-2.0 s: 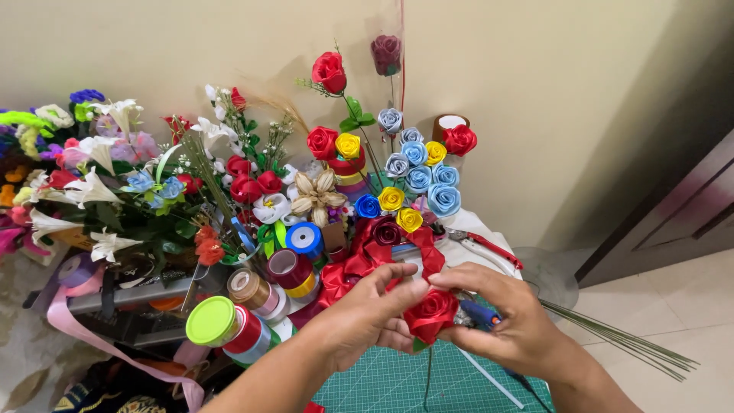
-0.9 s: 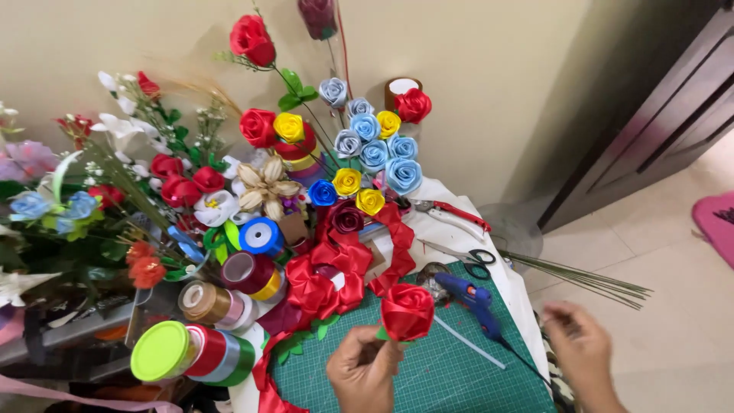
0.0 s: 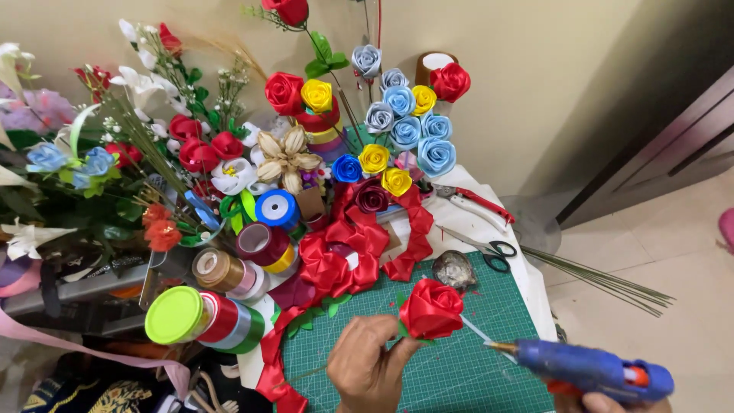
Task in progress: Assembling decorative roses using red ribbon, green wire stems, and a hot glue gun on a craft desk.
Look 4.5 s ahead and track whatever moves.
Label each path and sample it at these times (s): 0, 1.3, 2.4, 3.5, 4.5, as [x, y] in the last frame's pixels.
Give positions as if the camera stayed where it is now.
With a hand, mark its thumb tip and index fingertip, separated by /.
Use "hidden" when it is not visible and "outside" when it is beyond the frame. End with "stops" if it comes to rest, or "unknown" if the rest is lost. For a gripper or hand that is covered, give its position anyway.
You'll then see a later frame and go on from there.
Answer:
red ribbon rose with green wire stem: [432, 310] [438, 324] [433, 319] [409, 307] [446, 331]
blue hot glue gun: [585, 372] [534, 373] [527, 375] [479, 285] [485, 292]
left hand: [429, 336]/[405, 329] [425, 336]/[409, 341] [417, 329]/[405, 338] [413, 331]/[391, 328] [451, 362]/[430, 349]
right hand: [577, 377]/[553, 353] [524, 389]/[532, 366] [519, 395]/[527, 369] [471, 301]/[485, 281] [453, 360]/[454, 316]

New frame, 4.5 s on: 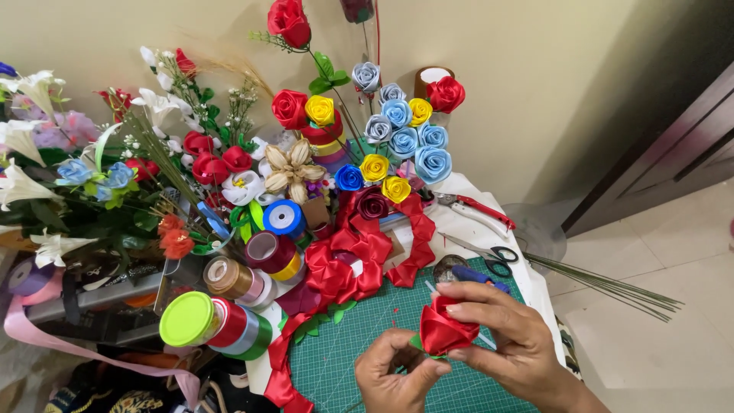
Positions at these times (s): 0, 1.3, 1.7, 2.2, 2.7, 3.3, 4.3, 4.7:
red ribbon rose with green wire stem: [445, 327] [434, 336] [429, 335] [432, 333] [441, 330] [440, 334] [420, 317] [422, 325]
left hand: [450, 357]/[431, 347] [435, 358]/[419, 353] [430, 352]/[415, 355] [430, 349]/[417, 352] [441, 348]/[421, 351] [435, 350]/[421, 354] [405, 331]/[398, 351] [407, 332]/[422, 338]
right hand: [452, 355]/[451, 311] [450, 356]/[447, 326] [447, 356]/[441, 327] [444, 356]/[443, 324] [445, 348]/[451, 319] [442, 350]/[450, 322] [434, 383]/[442, 313] [422, 367]/[436, 314]

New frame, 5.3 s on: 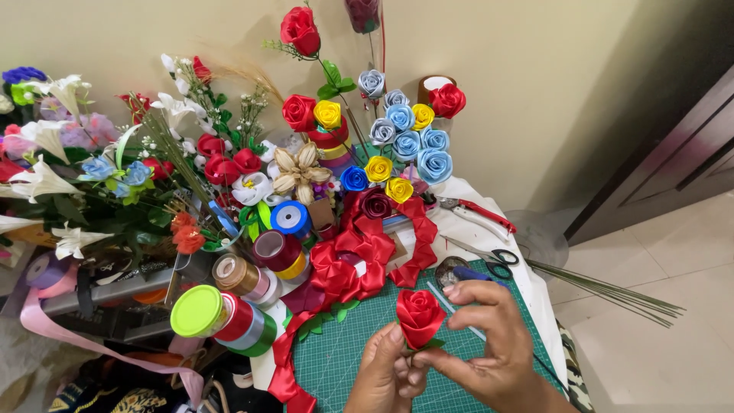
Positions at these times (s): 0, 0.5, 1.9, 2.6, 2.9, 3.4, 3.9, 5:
red ribbon rose with green wire stem: [420, 318] [421, 319] [433, 298] [430, 301] [425, 301] [428, 304] [430, 315] [431, 320]
blue hot glue gun: [479, 278] [479, 278] [479, 278] [479, 278] [479, 278] [489, 291] [546, 338] [517, 353]
left hand: [402, 323]/[415, 338] [404, 325]/[419, 337] [423, 330]/[420, 335] [422, 329]/[415, 332] [415, 327]/[412, 331] [417, 331]/[412, 333] [417, 339]/[410, 340] [414, 343]/[409, 344]
right hand: [420, 354]/[449, 323] [432, 356]/[433, 349] [429, 316]/[440, 281] [427, 321]/[433, 288] [540, 332]/[565, 307] [482, 311]/[492, 293] [560, 361]/[528, 357] [528, 380]/[515, 347]

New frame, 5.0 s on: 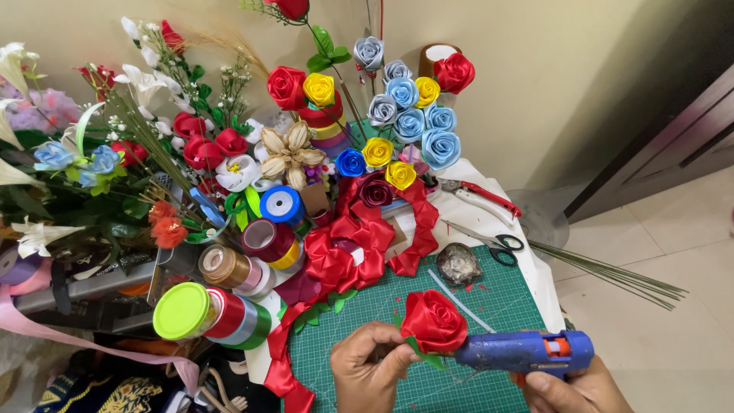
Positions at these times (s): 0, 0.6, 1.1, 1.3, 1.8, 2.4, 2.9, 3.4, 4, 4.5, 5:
red ribbon rose with green wire stem: [434, 322] [426, 317] [414, 311] [417, 311] [418, 313] [443, 325] [443, 329] stops
blue hot glue gun: [524, 354] [523, 358] [528, 312] [513, 278] [488, 285] stops
left hand: [416, 349]/[410, 347] [413, 344]/[406, 340] [405, 339]/[394, 336] [407, 338]/[400, 337] [409, 340]/[401, 338] [424, 351]/[419, 349] [428, 353]/[421, 351] [435, 360]/[424, 356] [439, 364]/[423, 364] [433, 363]/[421, 365] [430, 360]/[420, 364]
right hand: [532, 375]/[518, 339] [531, 376]/[514, 341] [525, 331]/[526, 337] [510, 289]/[513, 289] [507, 295]/[538, 256] [445, 383]/[465, 368] [455, 375]/[468, 363] [455, 377]/[468, 363] [451, 383]/[462, 369] [445, 378]/[477, 370] [439, 368]/[461, 320]

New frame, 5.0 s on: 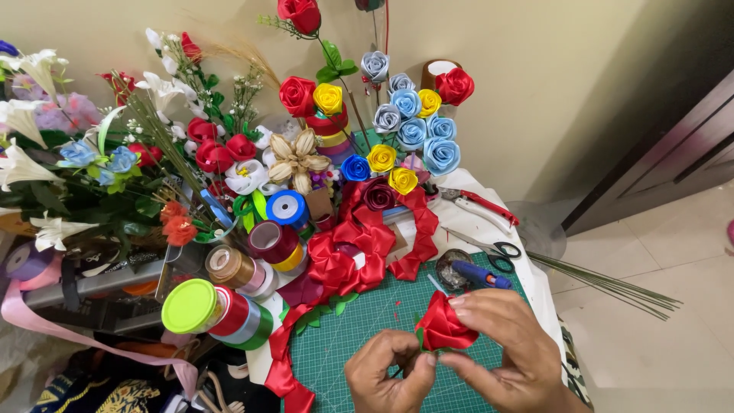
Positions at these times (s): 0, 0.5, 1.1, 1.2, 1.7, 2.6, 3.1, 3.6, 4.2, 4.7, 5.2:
red ribbon rose with green wire stem: [444, 324] [442, 314] [407, 293] [411, 294] [408, 297] [417, 303] [414, 303] [402, 300] [398, 295] [414, 301] [422, 307]
blue hot glue gun: [484, 278] [484, 278] [484, 278] [492, 281] [516, 282] [516, 359] [514, 364] [511, 375] [481, 277] stops
left hand: [432, 351]/[422, 356] [435, 346]/[424, 350] [398, 320]/[405, 323] [400, 320]/[406, 322] [398, 323]/[402, 324] [402, 327]/[409, 325] [402, 325]/[407, 324] [392, 325]/[396, 327] [393, 323]/[396, 327] [406, 325]/[409, 327] [413, 332]/[416, 336]
right hand: [440, 359]/[462, 311] [447, 335]/[459, 301] [527, 309]/[541, 282] [503, 315]/[518, 286] [517, 308]/[505, 298] [510, 381]/[512, 353] [508, 391]/[510, 355] [510, 399]/[506, 362] [481, 292]/[483, 285] [471, 346]/[492, 330] [423, 367]/[444, 358]

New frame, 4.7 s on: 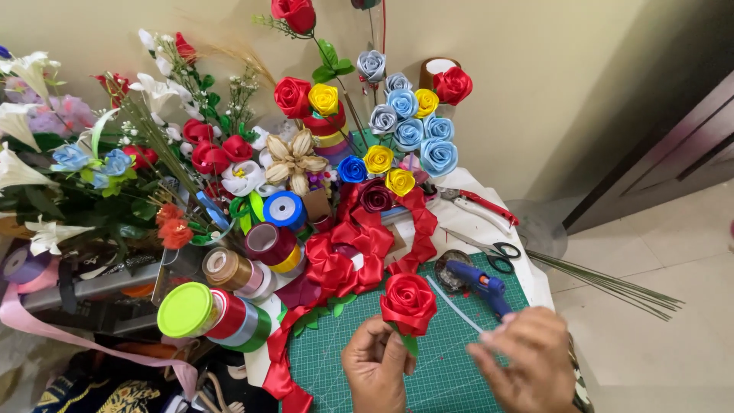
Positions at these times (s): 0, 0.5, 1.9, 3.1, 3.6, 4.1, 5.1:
red ribbon rose with green wire stem: [408, 304] [415, 311] [421, 324] [417, 315] [400, 295] [396, 295] [411, 293]
blue hot glue gun: [481, 283] [481, 283] [481, 283] [481, 283] [481, 283] [482, 284] [501, 343]
left hand: [400, 329]/[404, 331] [407, 337]/[410, 340] [419, 356]/[414, 347] [408, 341]/[412, 344] [400, 323]/[401, 329] [401, 326]/[411, 326] [402, 320]/[403, 312]
right hand: [465, 350]/[486, 335] [415, 373]/[436, 364] [425, 370]/[449, 369] [454, 365]/[484, 333] [551, 313]/[547, 315] [481, 301]/[488, 289] [505, 366]/[505, 348]

